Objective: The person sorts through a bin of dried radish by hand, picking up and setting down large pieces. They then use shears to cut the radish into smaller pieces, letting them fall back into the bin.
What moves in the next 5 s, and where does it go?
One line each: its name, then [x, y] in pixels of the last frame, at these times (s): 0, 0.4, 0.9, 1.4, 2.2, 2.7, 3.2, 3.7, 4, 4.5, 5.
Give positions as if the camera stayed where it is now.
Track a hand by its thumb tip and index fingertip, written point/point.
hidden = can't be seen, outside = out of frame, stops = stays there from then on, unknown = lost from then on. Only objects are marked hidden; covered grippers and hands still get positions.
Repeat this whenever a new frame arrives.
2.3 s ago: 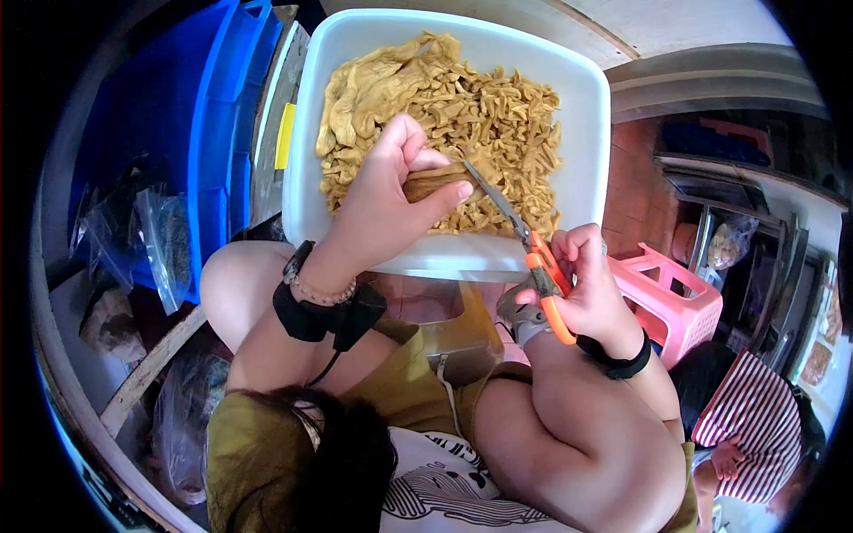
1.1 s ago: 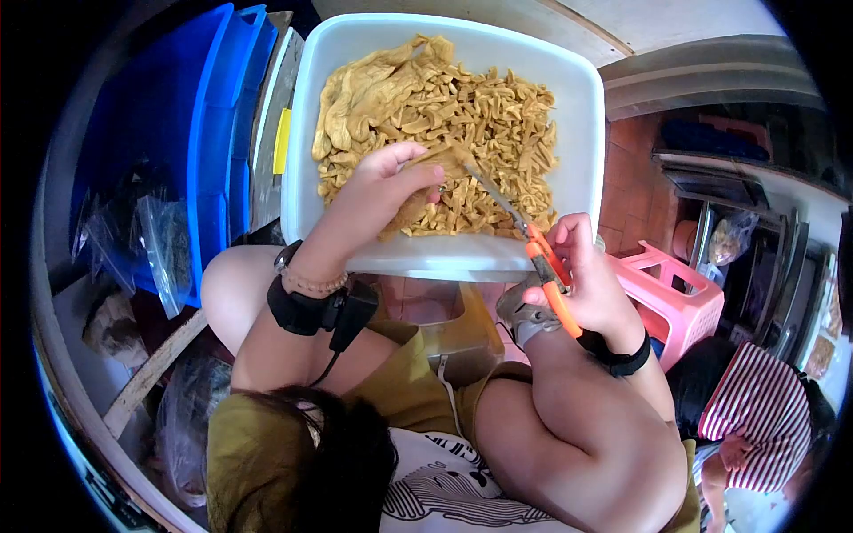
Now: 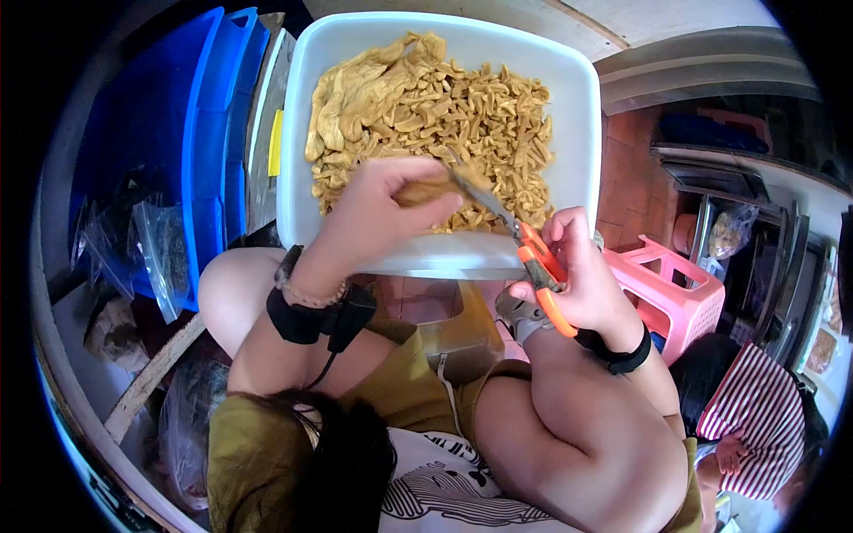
orange-handled shears: [524, 240] [521, 239] [526, 236] [522, 243] [522, 242] [516, 247] [535, 224] [524, 234] stops
large dried radish piece: [429, 191] [434, 194] [431, 159] [442, 206] [431, 180] [449, 215] [443, 175] [435, 185] [438, 186] [437, 179] [446, 204]
left hand: [453, 192]/[450, 177] [462, 210]/[454, 191] [443, 167]/[440, 158] [469, 211]/[475, 198] [461, 189]/[444, 199] [479, 230]/[482, 215] [446, 176]/[446, 181] [453, 179]/[443, 170] [458, 188]/[453, 180] [458, 182]/[461, 186] [476, 203]/[478, 202]
right hand: [512, 286]/[555, 237] [508, 284]/[555, 242] [513, 297]/[561, 229] [501, 300]/[545, 232] [507, 286]/[558, 258] [501, 294]/[544, 241] [516, 271]/[568, 228] [506, 284]/[549, 229] [509, 288]/[548, 228] [513, 276]/[559, 233] [501, 278]/[550, 230]

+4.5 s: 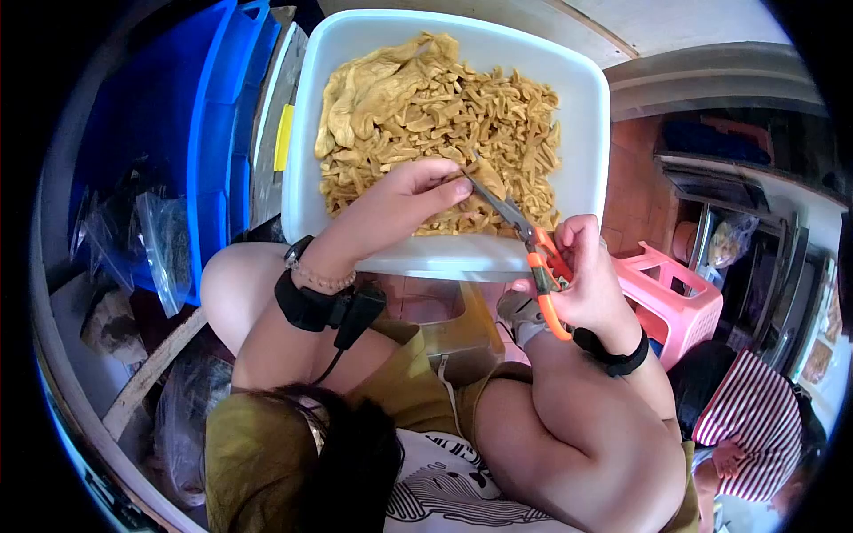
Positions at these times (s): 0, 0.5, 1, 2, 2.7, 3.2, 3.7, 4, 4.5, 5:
large dried radish piece: [450, 181] [459, 206] [469, 211] [441, 156] [460, 193] [445, 174] [456, 206] [444, 188] [473, 208] [458, 164]
left hand: [472, 185]/[473, 190] [489, 207]/[490, 206] [488, 215]/[477, 216] [448, 145]/[457, 154] [477, 196]/[471, 188] [459, 172]/[454, 159] [482, 209]/[475, 199] [471, 190]/[465, 181] [489, 208]/[466, 206] [453, 170]/[440, 169]
right hand: [521, 280]/[568, 239] [509, 281]/[559, 235] [511, 289]/[562, 226] [517, 286]/[570, 227] [511, 295]/[553, 232] [522, 279]/[568, 241] [514, 286]/[559, 234] [513, 279]/[568, 245] [510, 275]/[563, 237] [521, 269]/[577, 235]

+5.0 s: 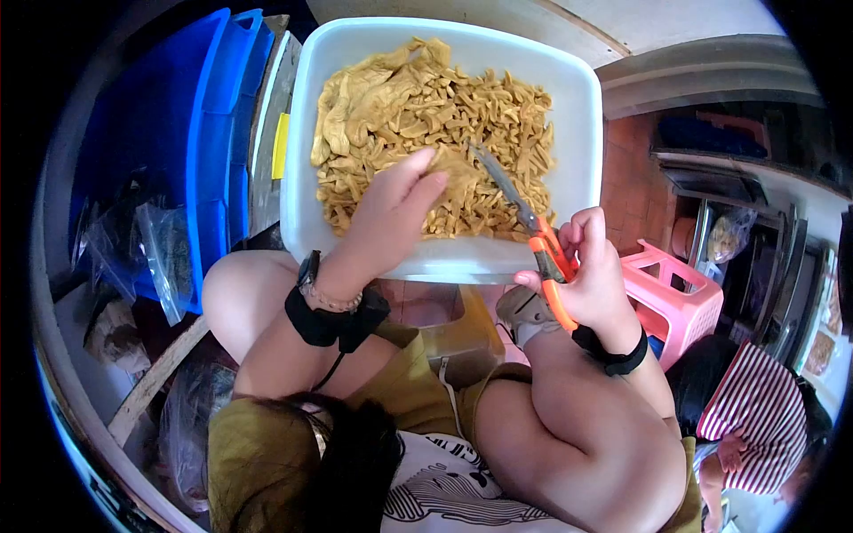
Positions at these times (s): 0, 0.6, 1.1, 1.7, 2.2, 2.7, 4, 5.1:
orange-handled shears: [537, 232] [525, 244] [519, 248] [534, 236] [523, 244] stops
large dried radish piece: [450, 168] [442, 182] [444, 203] [437, 169] [451, 215] [443, 187] [431, 156] [442, 185]
left hand: [446, 174]/[434, 173] [454, 184]/[449, 180] [461, 211]/[460, 208] [455, 180]/[441, 166] [474, 222]/[464, 207] [459, 197]/[437, 181] [434, 163]/[423, 148] [462, 194]/[449, 180]
right hand: [517, 270]/[571, 234] [507, 295]/[556, 238] [502, 295]/[547, 240] [516, 275]/[569, 245] [503, 288]/[551, 238] [511, 278]/[564, 246] [517, 293]/[562, 236] [506, 283]/[554, 247]

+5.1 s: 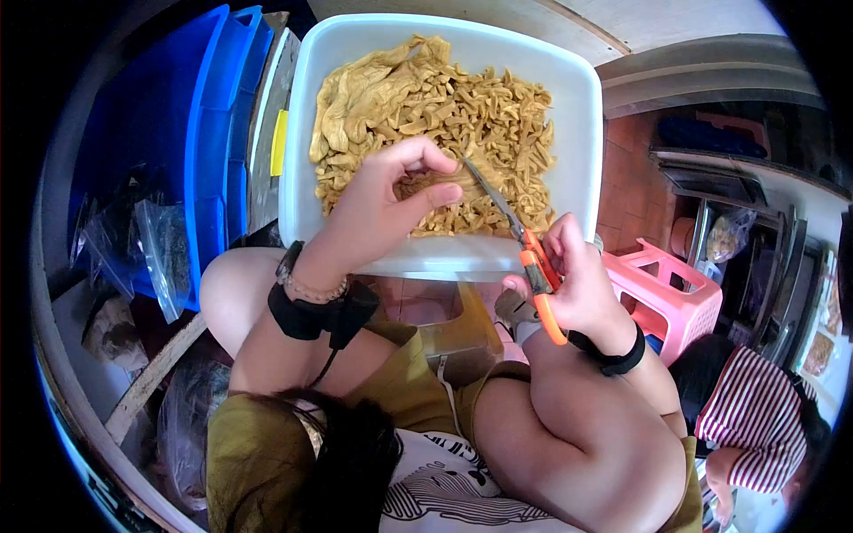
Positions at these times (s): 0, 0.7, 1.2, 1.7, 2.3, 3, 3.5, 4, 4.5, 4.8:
large dried radish piece: [440, 183] [432, 172] [449, 214] [437, 181] [436, 181] [443, 167] [467, 206] [436, 185] [427, 177] [422, 161]
left hand: [461, 191]/[448, 178] [459, 184]/[440, 155] [469, 234]/[459, 204] [452, 194]/[439, 169] [457, 193]/[434, 173] [450, 182]/[443, 171] [472, 218]/[461, 204] [445, 201]/[420, 189] [441, 191]/[427, 178] [434, 180]/[429, 165]
right hand: [504, 281]/[552, 246] [515, 275]/[571, 254] [507, 297]/[557, 237] [512, 277]/[566, 247] [511, 275]/[568, 258] [508, 299]/[561, 241] [504, 298]/[553, 234] [513, 283]/[564, 243] [509, 268]/[560, 238] [509, 262]/[559, 241]

